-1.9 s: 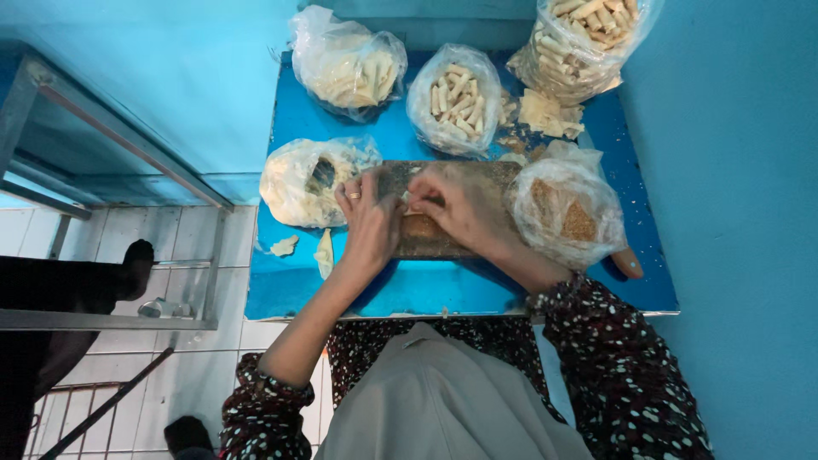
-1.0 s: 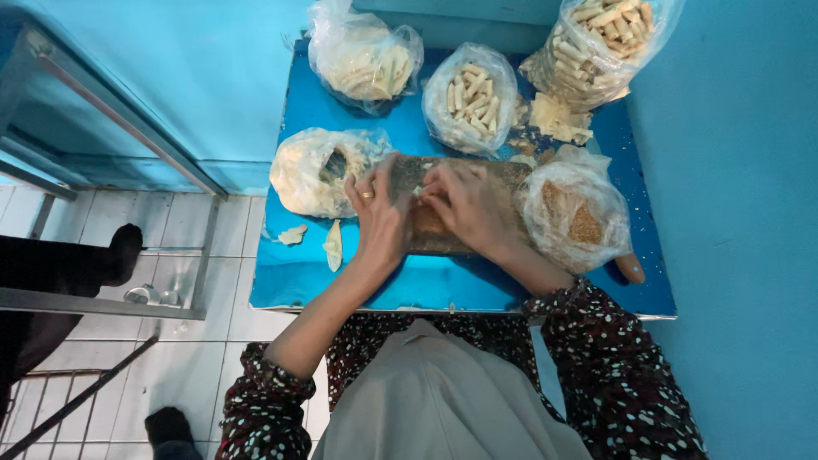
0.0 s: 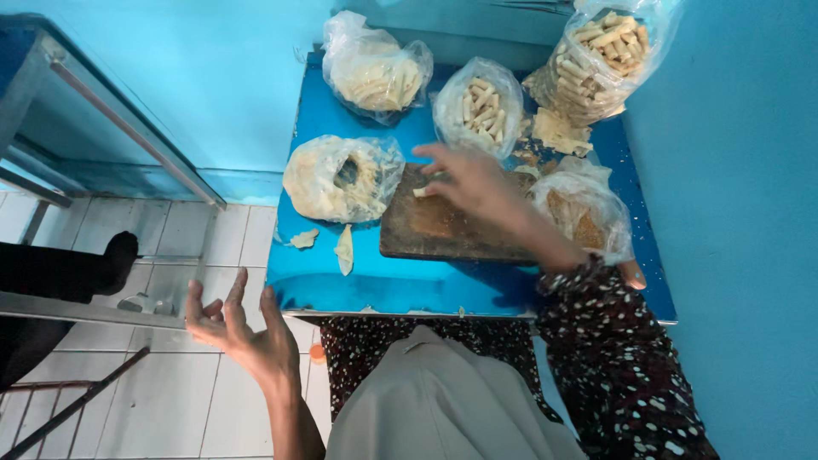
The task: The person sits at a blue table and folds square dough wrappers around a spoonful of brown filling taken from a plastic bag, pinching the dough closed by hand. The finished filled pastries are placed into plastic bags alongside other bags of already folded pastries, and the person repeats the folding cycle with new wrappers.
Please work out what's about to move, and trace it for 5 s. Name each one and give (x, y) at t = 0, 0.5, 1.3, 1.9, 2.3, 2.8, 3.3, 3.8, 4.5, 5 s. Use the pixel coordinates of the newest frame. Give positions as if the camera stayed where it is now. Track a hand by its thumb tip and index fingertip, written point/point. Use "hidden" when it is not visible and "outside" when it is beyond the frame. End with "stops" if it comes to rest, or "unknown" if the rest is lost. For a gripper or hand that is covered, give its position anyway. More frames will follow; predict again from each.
pale dough wrapper: (344, 249) (344, 249) (351, 245) (338, 249) (389, 251) (423, 257) (412, 230) stops
left hand: (269, 292)/(244, 274) (279, 298)/(261, 279) (351, 245)/(346, 244) (347, 252)/(333, 233) (390, 266)/(387, 255) (411, 269)/(412, 269) (393, 253)/(394, 236) (394, 261)/(400, 241) (400, 263)/(405, 243) (400, 267)/(406, 240)
right hand: (428, 183)/(421, 154) (489, 99)/(494, 75) (421, 86)/(416, 72) (346, 247)/(318, 204) (401, 236)/(392, 214) (439, 235)/(434, 214) (412, 211)/(403, 186) (463, 229)/(458, 209) (362, 172)/(343, 161) (373, 167)/(350, 175)

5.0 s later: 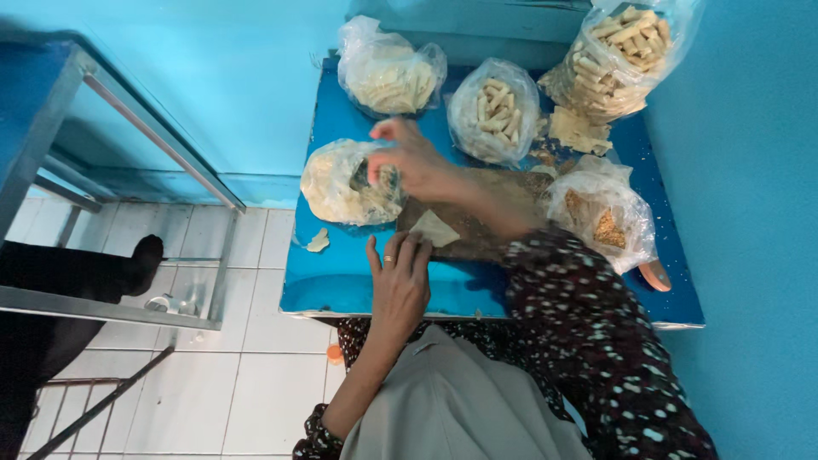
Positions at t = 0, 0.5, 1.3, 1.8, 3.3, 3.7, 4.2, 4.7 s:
left hand: (420, 268)/(426, 242) (421, 268)/(428, 244) (415, 267)/(427, 243) (415, 268)/(427, 248) (409, 242)/(401, 238) (408, 241)/(402, 234) (421, 240)/(418, 234) (423, 233)/(424, 226)
right hand: (393, 170)/(370, 178) (444, 228)/(430, 215) (638, 216)/(649, 192) (629, 200)/(652, 163) (428, 243)/(418, 211) (437, 238)/(428, 210) (456, 234)/(453, 198) (452, 234)/(455, 196)

